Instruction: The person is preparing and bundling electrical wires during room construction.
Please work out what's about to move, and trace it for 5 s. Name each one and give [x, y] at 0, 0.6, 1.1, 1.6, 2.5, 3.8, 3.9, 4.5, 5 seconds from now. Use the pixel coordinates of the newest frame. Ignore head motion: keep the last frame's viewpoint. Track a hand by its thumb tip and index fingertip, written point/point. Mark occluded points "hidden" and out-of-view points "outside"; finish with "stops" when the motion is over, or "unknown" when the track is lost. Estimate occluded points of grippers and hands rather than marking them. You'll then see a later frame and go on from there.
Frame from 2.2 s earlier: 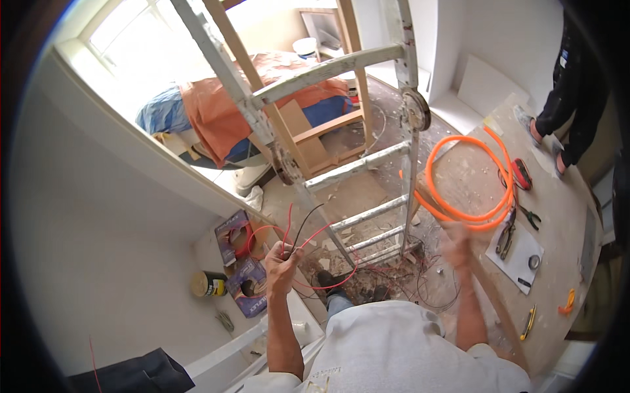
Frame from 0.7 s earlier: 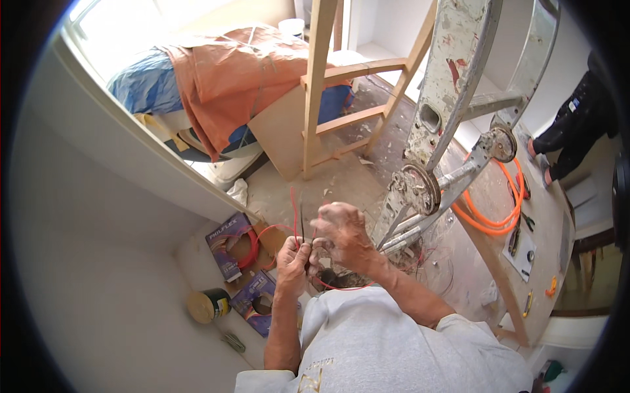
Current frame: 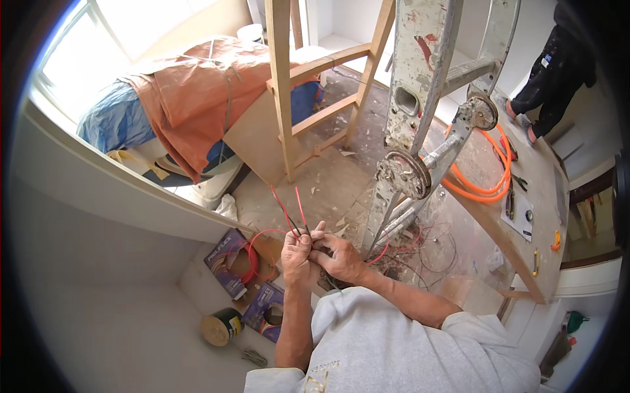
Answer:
bundle of red and black wires: [301, 232] [342, 256] [329, 258] [359, 251] [305, 254] [331, 250] [335, 248] stops
left hand: [305, 233]/[303, 230] [328, 248]/[329, 242] [296, 253]/[296, 252] [330, 243]/[335, 235] [318, 262]/[324, 255] [329, 252]/[338, 249] [338, 254]/[346, 253] stops
right hand: [312, 251]/[314, 242] [479, 227]/[471, 221] [583, 212]/[579, 210] [393, 252]/[390, 249] [322, 259]/[319, 249] [345, 246]/[334, 241] [342, 223]/[325, 228] [338, 195]/[322, 199] [331, 224]/[316, 224]

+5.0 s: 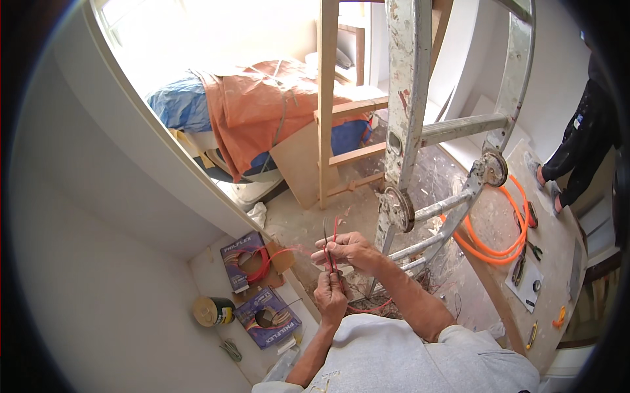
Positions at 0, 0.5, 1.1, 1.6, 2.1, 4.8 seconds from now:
bundle of red and black wires: [332, 263] [332, 266] [302, 249] [212, 254] [255, 270] [360, 279]
left hand: [334, 271]/[340, 273] [317, 261]/[327, 259] [295, 240]/[308, 244] unknown
right hand: [331, 239]/[321, 238] [330, 247]/[327, 250] [316, 245]/[298, 250] [356, 307]/[359, 306] [420, 328]/[424, 326] [383, 294]/[388, 298]

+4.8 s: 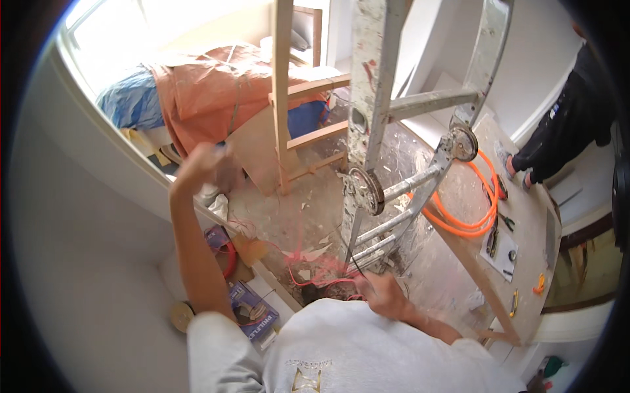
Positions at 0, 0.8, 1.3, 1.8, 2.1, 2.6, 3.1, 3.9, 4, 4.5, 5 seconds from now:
bundle of red and black wires: [330, 267] [260, 222] [253, 219] [275, 213] [266, 211] [236, 212] [191, 211] [240, 221] [238, 224] [264, 215] [261, 215]
left hand: [226, 155]/[228, 171] [288, 254]/[296, 243] [250, 244]/[248, 234] [261, 289]/[261, 279] [262, 305]/[256, 288] [246, 233]/[260, 236] [231, 336]/[244, 337] [171, 167]/[184, 170] [169, 163]/[182, 167] [205, 148]/[216, 154] [203, 160]/[213, 168]
right hand: [356, 280]/[362, 283] [229, 65]/[214, 93] [233, 83]/[218, 112] [271, 75]/[262, 93] [254, 80]/[248, 100] [215, 88]/[211, 104] outside [239, 231]/[235, 199] [249, 236]/[246, 200] [281, 224]/[284, 207] [275, 244]/[278, 236]

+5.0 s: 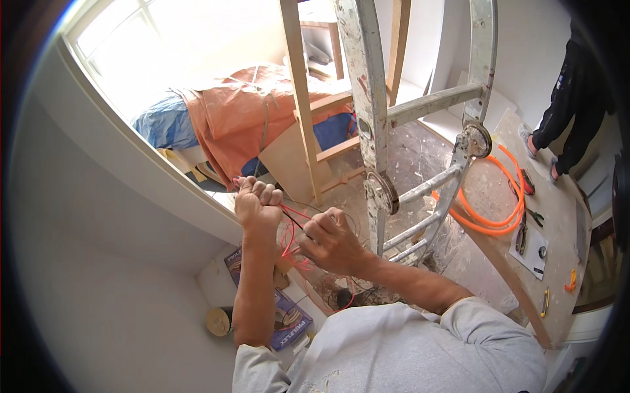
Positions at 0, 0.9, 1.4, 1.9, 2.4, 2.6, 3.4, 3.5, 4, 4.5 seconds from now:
bundle of red and black wires: [292, 218] [282, 198] [302, 200] [309, 231] [322, 256] [313, 253] [278, 259] [282, 257] [270, 238] [283, 243]
left hand: [239, 172]/[249, 179] [244, 124]/[257, 134] [219, 87]/[214, 89] [227, 101]/[220, 104] [278, 219]/[298, 224] [293, 233]/[308, 229] [220, 231]/[229, 235] [217, 224]/[224, 227] [196, 210]/[204, 213] [213, 217]/[219, 217]
right hand: [306, 244]/[308, 236] [292, 209]/[283, 218] [379, 280]/[381, 283] [399, 299]/[403, 305] [321, 200]/[319, 216] [295, 177]/[291, 194] [290, 238]/[287, 247] [310, 262]/[311, 266] [345, 296]/[343, 293] [331, 248]/[329, 257]

